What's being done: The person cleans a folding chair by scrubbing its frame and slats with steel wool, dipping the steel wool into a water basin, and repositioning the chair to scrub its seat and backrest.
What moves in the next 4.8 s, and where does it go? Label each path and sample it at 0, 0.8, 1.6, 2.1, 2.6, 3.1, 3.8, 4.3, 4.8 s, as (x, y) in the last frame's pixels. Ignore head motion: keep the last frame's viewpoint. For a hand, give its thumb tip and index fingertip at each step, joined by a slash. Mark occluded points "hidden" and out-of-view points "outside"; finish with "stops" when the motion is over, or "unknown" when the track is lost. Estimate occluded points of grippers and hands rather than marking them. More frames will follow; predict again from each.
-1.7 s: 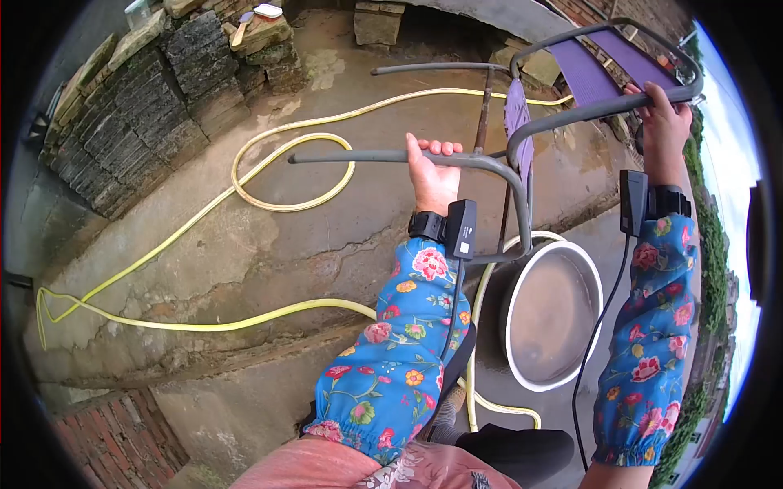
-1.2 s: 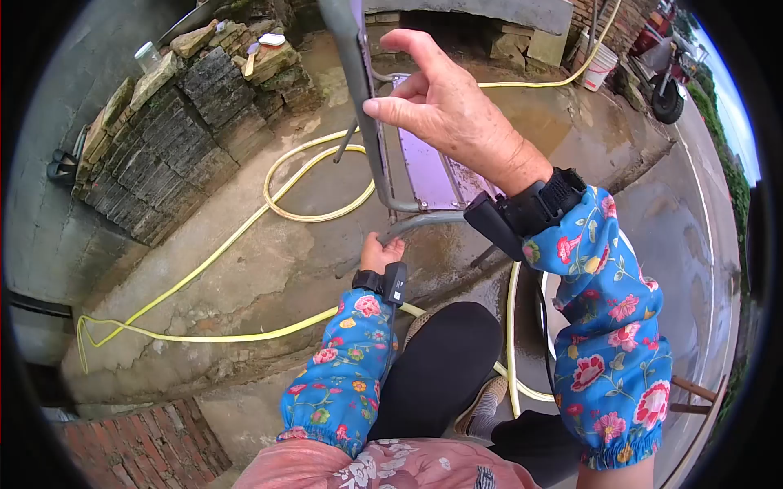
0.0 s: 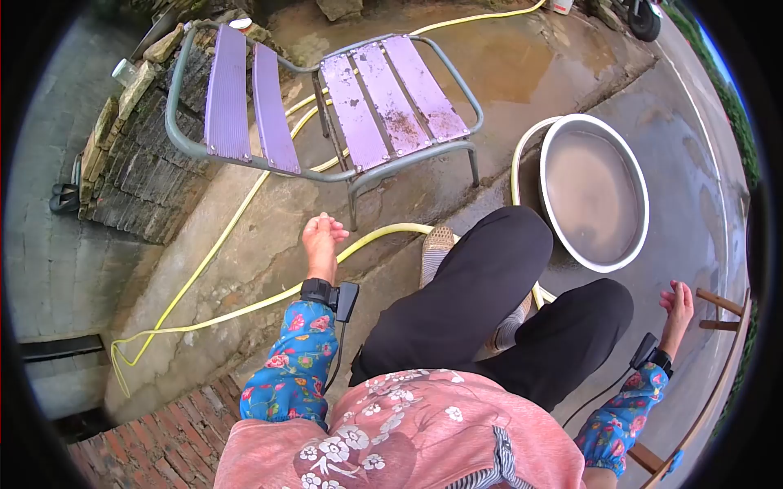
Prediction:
purple slatted chair with grey metal frame: (333, 120) (333, 120) (333, 120) (333, 120) (333, 120) (333, 120) (333, 120) (314, 112) (306, 109)
grey steel wool scrubber: hidden hidden hidden hidden hidden (580, 250) (602, 123) (343, 75) (238, 170)
left hand: (323, 212)/(332, 219) (406, 170)/(395, 143) (459, 167)/(461, 131) (456, 164)/(459, 128) (458, 163)/(457, 128) (437, 161)/(455, 128) (405, 189)/(404, 150) (149, 150)/(154, 143) (165, 136)/(168, 123)
right hand: (682, 284)/(678, 280) (645, 309)/(640, 309) (626, 271)/(623, 271) (605, 285)/(608, 278) (582, 276)/(584, 272) (585, 256)/(580, 246) (608, 134)/(605, 117) (340, 85)/(326, 64) (222, 161)/(224, 147)

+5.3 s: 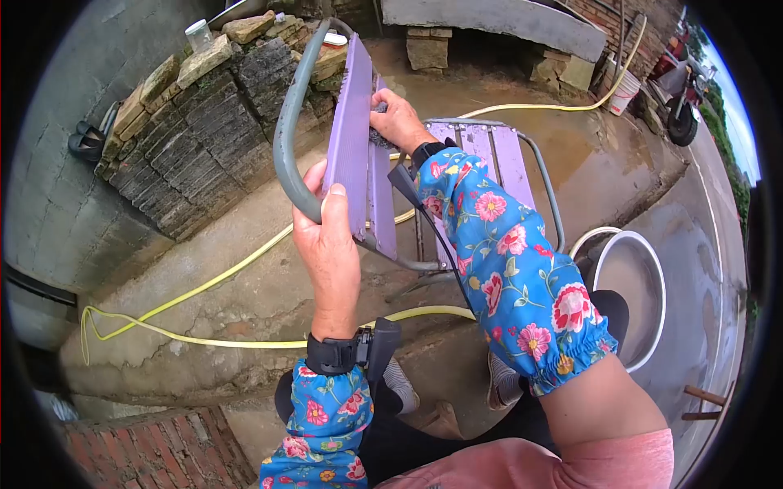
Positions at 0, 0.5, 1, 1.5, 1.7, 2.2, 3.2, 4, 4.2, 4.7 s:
grey steel wool scrubber: (379, 115) (380, 136) (386, 174) (387, 154) (388, 148) (386, 142) (393, 243) (343, 137) (346, 190) (348, 200)
left hand: (334, 187)/(326, 165) (337, 185)/(329, 161) (336, 186)/(325, 161) (336, 190)/(323, 163) (334, 191)/(316, 165) (337, 190)/(319, 163) (336, 188)/(322, 157) (353, 212)/(347, 177) (357, 214)/(355, 187) (353, 215)/(352, 185)
right hand: (362, 115)/(369, 109) (362, 127)/(368, 122) (365, 171)/(366, 163) (369, 145)/(371, 141) (368, 140)/(368, 134) (369, 135)/(369, 129) (382, 237)/(382, 225) (332, 137)/(328, 124) (332, 183)/(324, 169) (328, 199)/(316, 185)

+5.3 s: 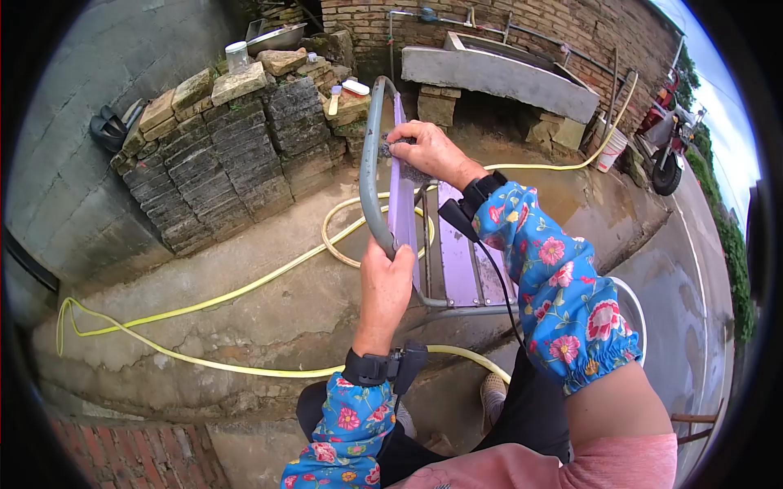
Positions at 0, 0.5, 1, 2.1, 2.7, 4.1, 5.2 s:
purple slatted chair with grey metal frame: (422, 226) (424, 219) (423, 222) (422, 239) (422, 227) (422, 232) (452, 231)
grey steel wool scrubber: (395, 150) (411, 184) (404, 109) (369, 152) (373, 102) (403, 135) (407, 312)
left hand: (406, 247)/(395, 222) (407, 247)/(397, 225) (408, 246)/(400, 225) (402, 257)/(389, 232) (400, 259)/(385, 229) (406, 255)/(397, 229) (399, 308)/(397, 299)
right hand: (396, 149)/(394, 143) (400, 181)/(400, 174) (394, 102)/(396, 99) (359, 149)/(363, 139) (364, 101)/(366, 96) (394, 127)/(393, 119) (435, 308)/(426, 301)

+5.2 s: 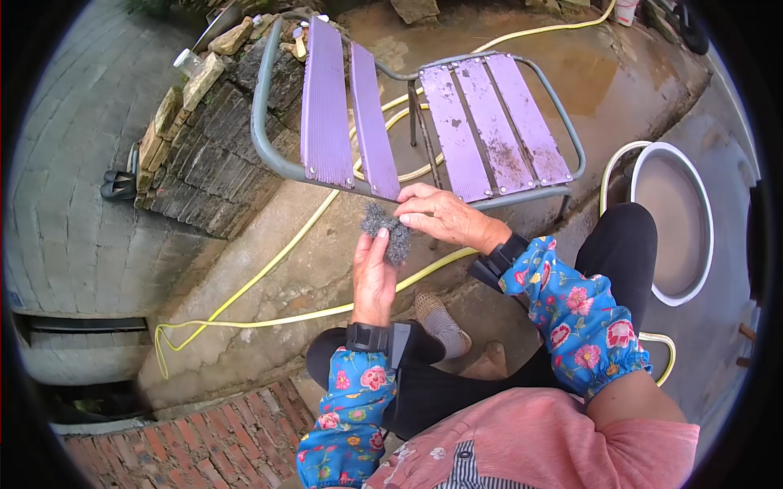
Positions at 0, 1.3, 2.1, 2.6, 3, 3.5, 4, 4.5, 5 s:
purple slatted chair with grey metal frame: (404, 128) (403, 136) (397, 135) (394, 134) (391, 129) (389, 127) (385, 125) (383, 119) (390, 121)
grey steel wool scrubber: (385, 231) (362, 178) (357, 160) (359, 147) (356, 151) (357, 150) (348, 89) (348, 65) (350, 78)
left hand: (378, 229)/(379, 218) (340, 180)/(342, 159) (348, 153)/(340, 142) (362, 158)/(349, 152) (362, 145)/(347, 138) (361, 140)/(347, 135) (347, 121)/(333, 113) (346, 58)/(328, 42) (346, 72)/(330, 58)
right hand: (407, 221)/(402, 214) (492, 170)/(493, 156) stops

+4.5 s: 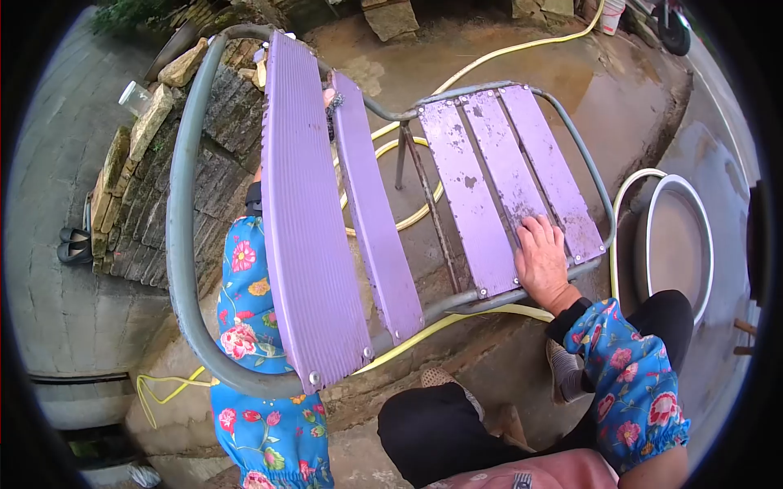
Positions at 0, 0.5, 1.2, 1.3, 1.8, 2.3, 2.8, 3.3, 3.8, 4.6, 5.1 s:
purple slatted chair with grey metal frame: (398, 205) (414, 214) (446, 236) (451, 234) (492, 268) (492, 268) (430, 281) (390, 316) (385, 320) (402, 327) (400, 316)
grey steel wool scrubber: (333, 108) (339, 131) (365, 346) (338, 354) (294, 488) (501, 343) (352, 359) (338, 359) (303, 316) (284, 341) (332, 358)
left hand: (328, 97)/(302, 72) (332, 123)/(307, 100) (393, 323)/(377, 314) (366, 338)/(351, 336) outside/(264, 470) (505, 358)/(484, 322) (209, 373)/(249, 301) (196, 358)/(271, 341) (211, 367)/(260, 328) (204, 370)/(235, 298) (218, 371)/(244, 292)
right hand: (522, 251)/(521, 229) (522, 249)/(521, 230) (520, 245)/(521, 229) (519, 248)/(520, 231) (500, 258)/(500, 235) (534, 341)/(495, 290) (350, 361)/(331, 329) (323, 367)/(312, 347) (295, 311)/(276, 294) (280, 367)/(266, 349) (300, 365)/(262, 325)

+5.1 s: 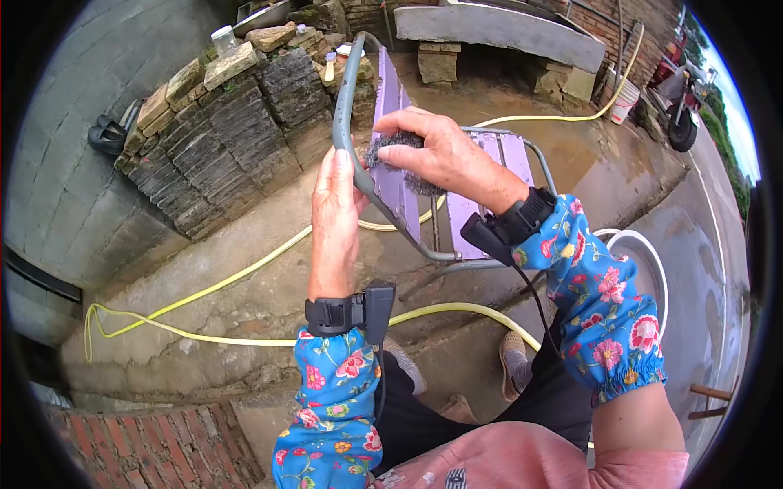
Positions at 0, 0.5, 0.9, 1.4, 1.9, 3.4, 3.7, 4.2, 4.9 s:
purple slatted chair with grey metal frame: (422, 183) (422, 158) (410, 145) (432, 149) (425, 154) (401, 159) (400, 159) (428, 154) (430, 150)
grey steel wool scrubber: (403, 159) (391, 123) (391, 57) (414, 186) (396, 120) (394, 94) (396, 62) (416, 184) (413, 147)
left hand: (337, 152)/(353, 140) (379, 158)/(355, 143) (379, 163)/(369, 145) (378, 164)/(369, 141) (376, 162)/(367, 142) (371, 166)/(354, 145) stops
right hand: (388, 156)/(378, 136) (382, 115)/(377, 105) (381, 49)/(377, 44) (402, 177)/(403, 162) (399, 107)/(397, 96) (374, 86)/(383, 76) (377, 49)/(388, 45) (403, 179)/(411, 167) (390, 128)/(412, 113)

